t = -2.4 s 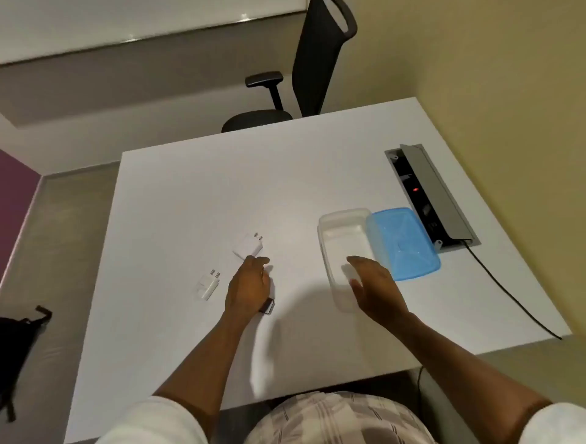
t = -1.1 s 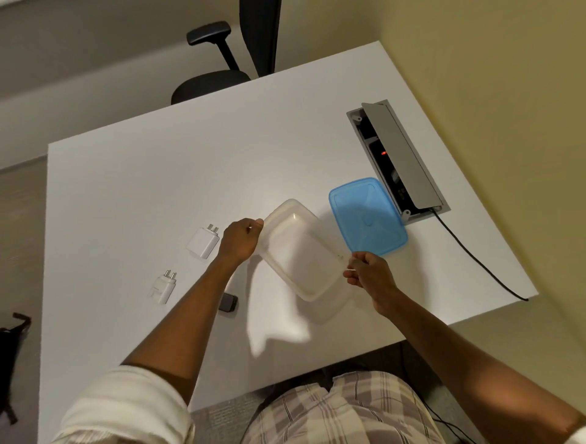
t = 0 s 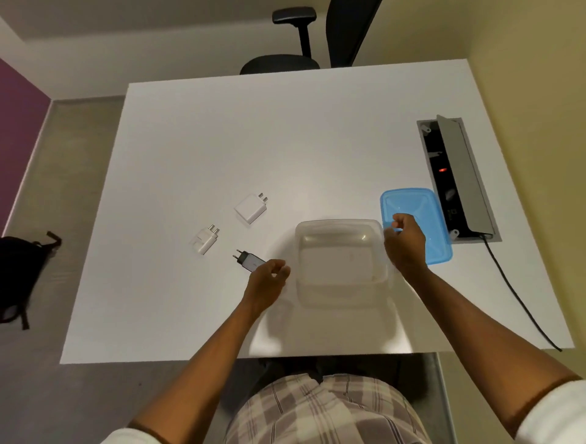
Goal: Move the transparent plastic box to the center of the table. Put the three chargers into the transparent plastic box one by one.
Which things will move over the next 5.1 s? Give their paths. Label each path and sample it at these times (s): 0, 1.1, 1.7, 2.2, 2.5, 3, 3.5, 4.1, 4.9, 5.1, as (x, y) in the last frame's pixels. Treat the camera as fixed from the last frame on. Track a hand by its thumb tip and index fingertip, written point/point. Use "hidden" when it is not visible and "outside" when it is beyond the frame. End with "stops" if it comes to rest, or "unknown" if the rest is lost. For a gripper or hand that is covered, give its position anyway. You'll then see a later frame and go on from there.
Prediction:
black charger: (250, 262) (245, 257) (273, 256) (312, 251) (310, 253) stops
slim white charger: (205, 241) (205, 241) (205, 241) (205, 241) (205, 241) (205, 241) (205, 241) (204, 236) (224, 253) (233, 257)
left hand: (285, 268)/(287, 269) (217, 294)/(205, 271) (218, 294)/(206, 272) (217, 294)/(206, 271) (217, 294)/(206, 271) (217, 294)/(206, 271) (197, 294)/(185, 271) (190, 291)/(177, 269) (194, 289)/(179, 266) (211, 280)/(198, 257)
right hand: (392, 232)/(392, 223) (262, 276)/(248, 254) (270, 277)/(275, 239) (310, 270)/(313, 241) (310, 267)/(311, 244) (307, 274)/(310, 247) (255, 244)/(260, 228) (181, 245)/(210, 229) (223, 268)/(226, 249) (226, 272)/(234, 249)

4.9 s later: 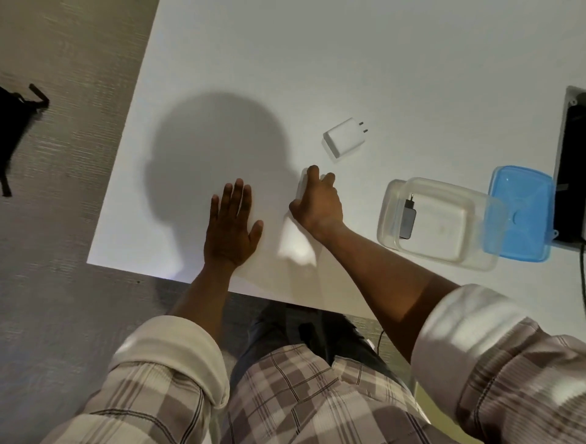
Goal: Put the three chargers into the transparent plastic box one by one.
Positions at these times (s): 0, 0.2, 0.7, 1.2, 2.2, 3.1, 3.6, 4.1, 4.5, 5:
slim white charger: (302, 186) (318, 195) (437, 218) (419, 225) stops
wide white charger: (345, 136) (345, 136) (345, 136) (345, 136) (345, 136) (334, 158) (384, 166) (464, 224) (445, 229) (443, 227)
left hand: (259, 218)/(245, 187) (283, 214)/(271, 182) (313, 212)/(302, 181) (312, 212)/(302, 180) (299, 199)/(292, 165) (296, 197)/(290, 166) (299, 196)/(291, 166) (326, 203)/(310, 173) (327, 203)/(312, 173) (329, 208)/(318, 176)
right hand: (304, 205)/(311, 182) (314, 212)/(328, 188) (429, 236)/(451, 205) (413, 240)/(426, 212) (346, 157)/(371, 138) (337, 169)/(333, 151) (378, 187)/(386, 154) (451, 241)/(479, 199) (441, 248)/(459, 206) (454, 246)/(460, 208)

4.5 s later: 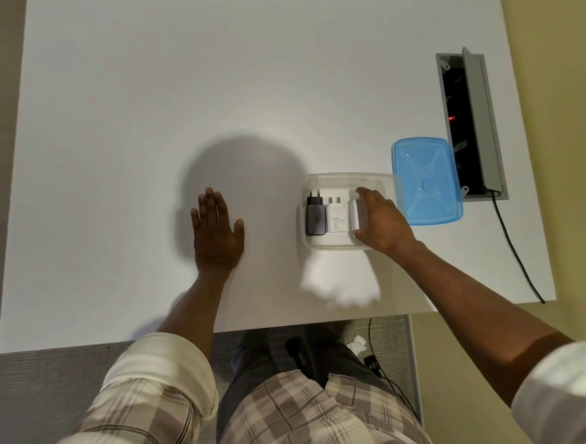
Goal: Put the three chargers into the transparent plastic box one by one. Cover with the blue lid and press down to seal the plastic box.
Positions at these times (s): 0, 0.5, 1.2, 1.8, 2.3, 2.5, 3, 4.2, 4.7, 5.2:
blue plastic lid: (427, 181) (427, 181) (427, 181) (432, 184) (435, 171) (447, 148) (431, 109) (356, 210) stops
left hand: (237, 221)/(214, 196) (240, 225)/(221, 197) (357, 153)/(359, 132) (418, 158)/(402, 151) (429, 135)/(401, 138) (435, 107)/(409, 113) (371, 67)/(362, 80) (330, 213)/(308, 177) (334, 214)/(310, 179) (342, 224)/(317, 187)
right hand: (356, 234)/(360, 190) (366, 228)/(362, 191) (446, 201)/(461, 182) (461, 218)/(460, 219) (473, 194)/(470, 198) (496, 171)/(491, 175) (517, 134)/(497, 148) (389, 237)/(403, 213) (394, 229)/(405, 209) (390, 233)/(403, 211)

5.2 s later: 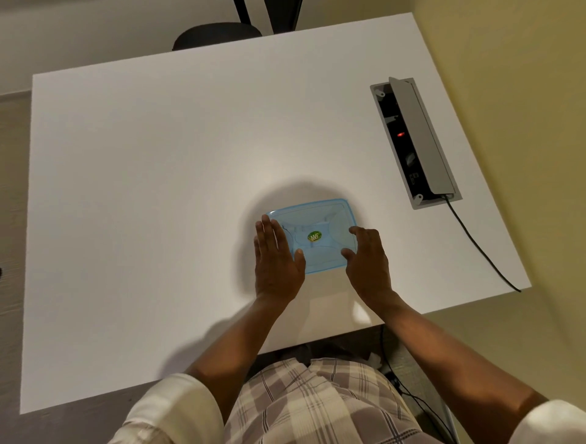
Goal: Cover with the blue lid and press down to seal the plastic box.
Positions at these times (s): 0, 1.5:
left hand: (298, 251)/(271, 223) (303, 244)/(285, 213)
right hand: (344, 252)/(352, 231) (314, 231)/(327, 200)

